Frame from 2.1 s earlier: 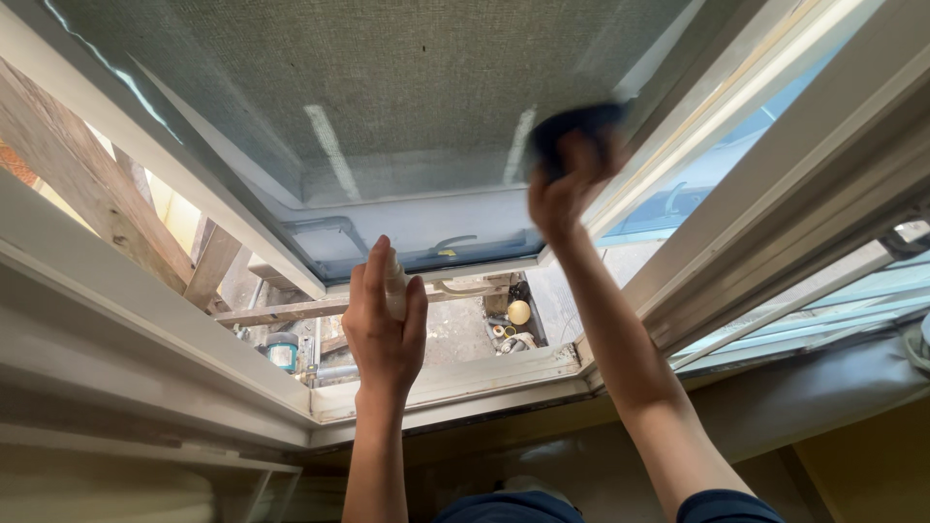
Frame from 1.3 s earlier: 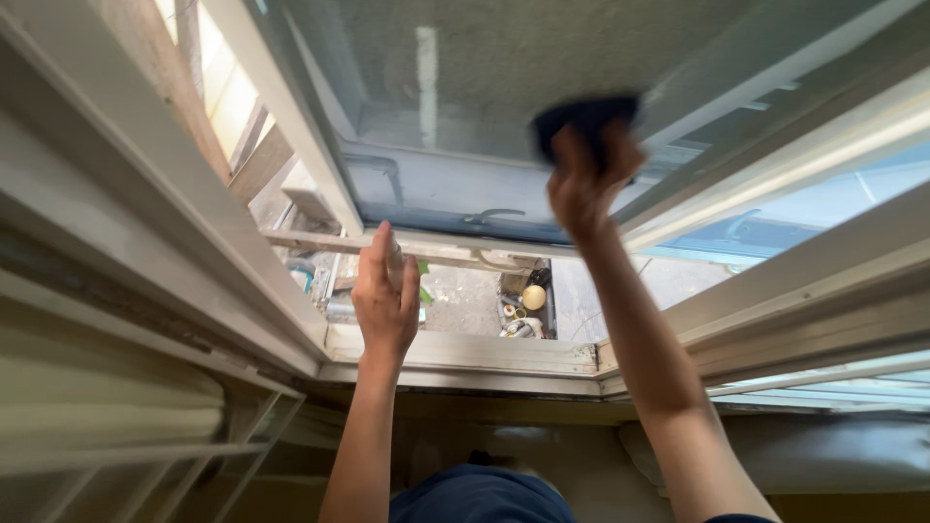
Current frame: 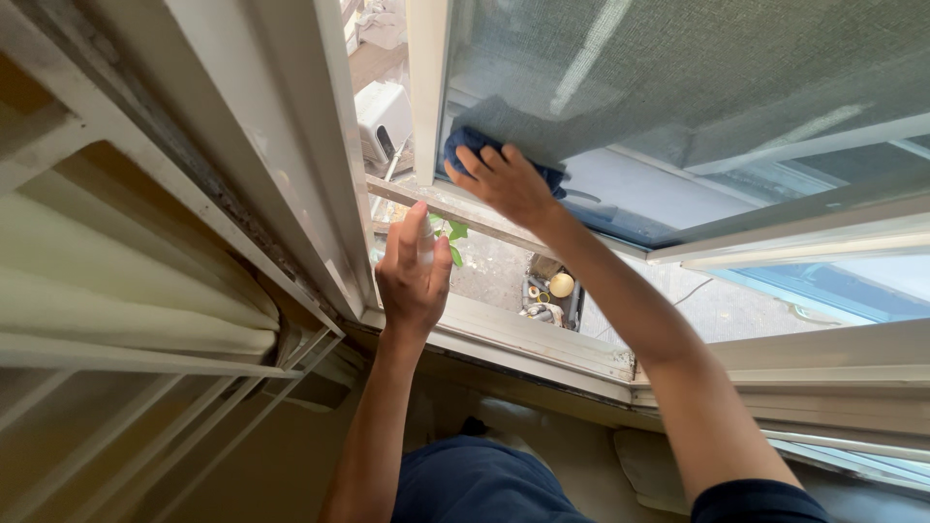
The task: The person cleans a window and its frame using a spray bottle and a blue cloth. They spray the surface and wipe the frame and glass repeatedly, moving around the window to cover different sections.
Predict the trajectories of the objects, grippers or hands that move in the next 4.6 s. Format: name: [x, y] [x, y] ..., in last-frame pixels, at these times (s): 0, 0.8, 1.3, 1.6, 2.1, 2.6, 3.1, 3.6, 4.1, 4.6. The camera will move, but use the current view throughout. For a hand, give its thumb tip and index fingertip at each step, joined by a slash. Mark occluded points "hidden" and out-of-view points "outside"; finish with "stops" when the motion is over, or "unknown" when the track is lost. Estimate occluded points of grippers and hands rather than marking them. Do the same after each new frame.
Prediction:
small translucent spray bottle: [424, 251] [418, 248] [448, 240] [496, 243] [511, 258] [541, 259] [557, 264] [544, 271] [546, 280] [544, 292]
dark blue cloth: [494, 160] [483, 179] [583, 145] [658, 133] [579, 215] [786, 167] [697, 234] [838, 216] [666, 252] [604, 245]
left hand: [441, 237]/[420, 203] [433, 250]/[415, 215] [463, 236]/[446, 199] [513, 241]/[501, 201] [529, 252]/[520, 213] [558, 257]/[556, 214] [572, 267]/[572, 224] [561, 274]/[559, 230] [559, 285]/[560, 241] [555, 286]/[551, 247]
right hand: [479, 172]/[447, 161] [473, 196]/[446, 181] [560, 164]/[556, 155] [609, 159]/[617, 150] [567, 227]/[550, 212] [721, 170]/[776, 170] [680, 241]/[721, 226] [796, 215]/[841, 211] [646, 267]/[667, 246] [596, 257]/[599, 238]

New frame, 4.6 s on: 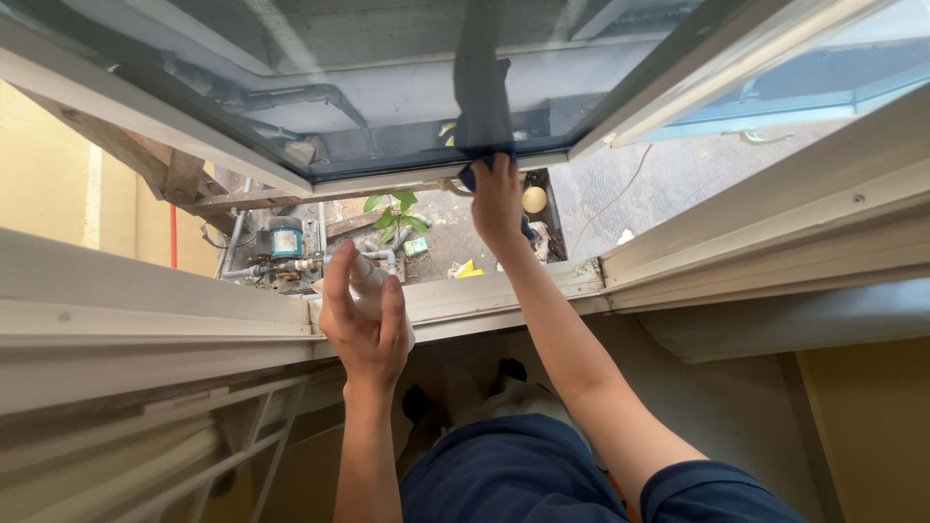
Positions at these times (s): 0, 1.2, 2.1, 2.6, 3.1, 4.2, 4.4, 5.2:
small translucent spray bottle: [372, 292] [305, 357] [317, 333] [346, 319] [404, 293] [279, 240] [257, 242] [297, 184]
dark blue cloth: [487, 171] [324, 205] [352, 204] [406, 194] [520, 174] [732, 10] outside outside
left hand: [389, 276]/[347, 245] [327, 341]/[278, 320] [339, 323]/[295, 295] [370, 308]/[330, 278] [428, 286]/[397, 248] [316, 225]/[242, 177] [301, 216]/[204, 166] [329, 154]/[248, 107]
right hand: [486, 188]/[478, 168] [327, 218]/[318, 197] [357, 211]/[351, 200] [409, 194]/[400, 181] [517, 180]/[520, 158] [676, 67]/outside outside outside

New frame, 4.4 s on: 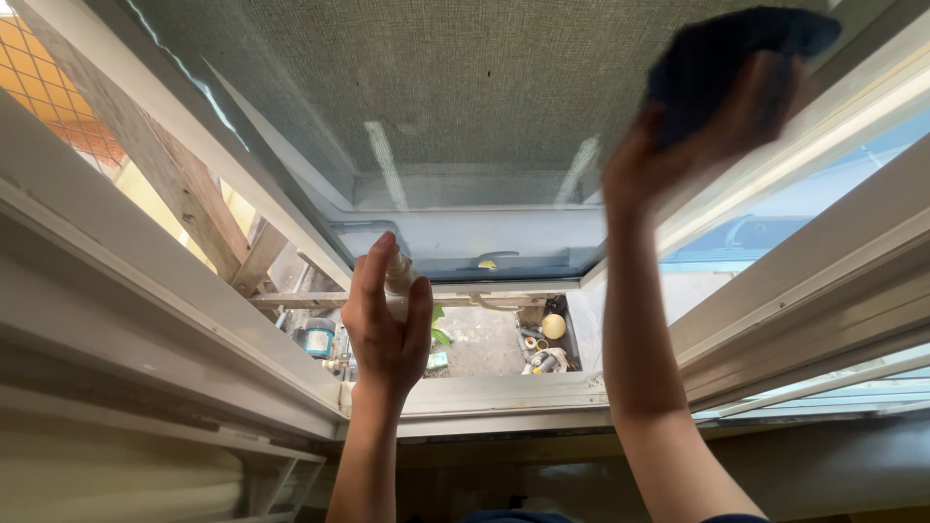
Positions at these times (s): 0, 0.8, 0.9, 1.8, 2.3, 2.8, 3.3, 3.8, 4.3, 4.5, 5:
small translucent spray bottle: [398, 285] [427, 253] [407, 262] [337, 299] [289, 310] [289, 313] [294, 319] [293, 329] [294, 340] [303, 346] [315, 343]
dark blue cloth: [729, 70] [678, 88] [591, 124] [462, 198] [432, 102] [646, 116] [382, 208] [378, 56] [447, 156] [395, 43] [415, 239]
left hand: [420, 275]/[390, 235] [444, 239]/[417, 208] [419, 244]/[391, 211] [355, 289]/[318, 255] [312, 301]/[267, 268] [313, 303]/[269, 271] [317, 307]/[272, 275] [314, 316]/[269, 285] [313, 327]/[272, 294] [324, 334]/[283, 302] [337, 338]/[297, 305]
right hand: [663, 120]/[764, 93] [616, 126]/[677, 103] [544, 155]/[583, 131] [456, 203]/[446, 204] [412, 140]/[422, 107] [595, 141]/[656, 119] [388, 218]/[358, 205] [355, 98]/[369, 54] [434, 168]/[425, 140] [357, 84]/[368, 33] [417, 255]/[389, 240]

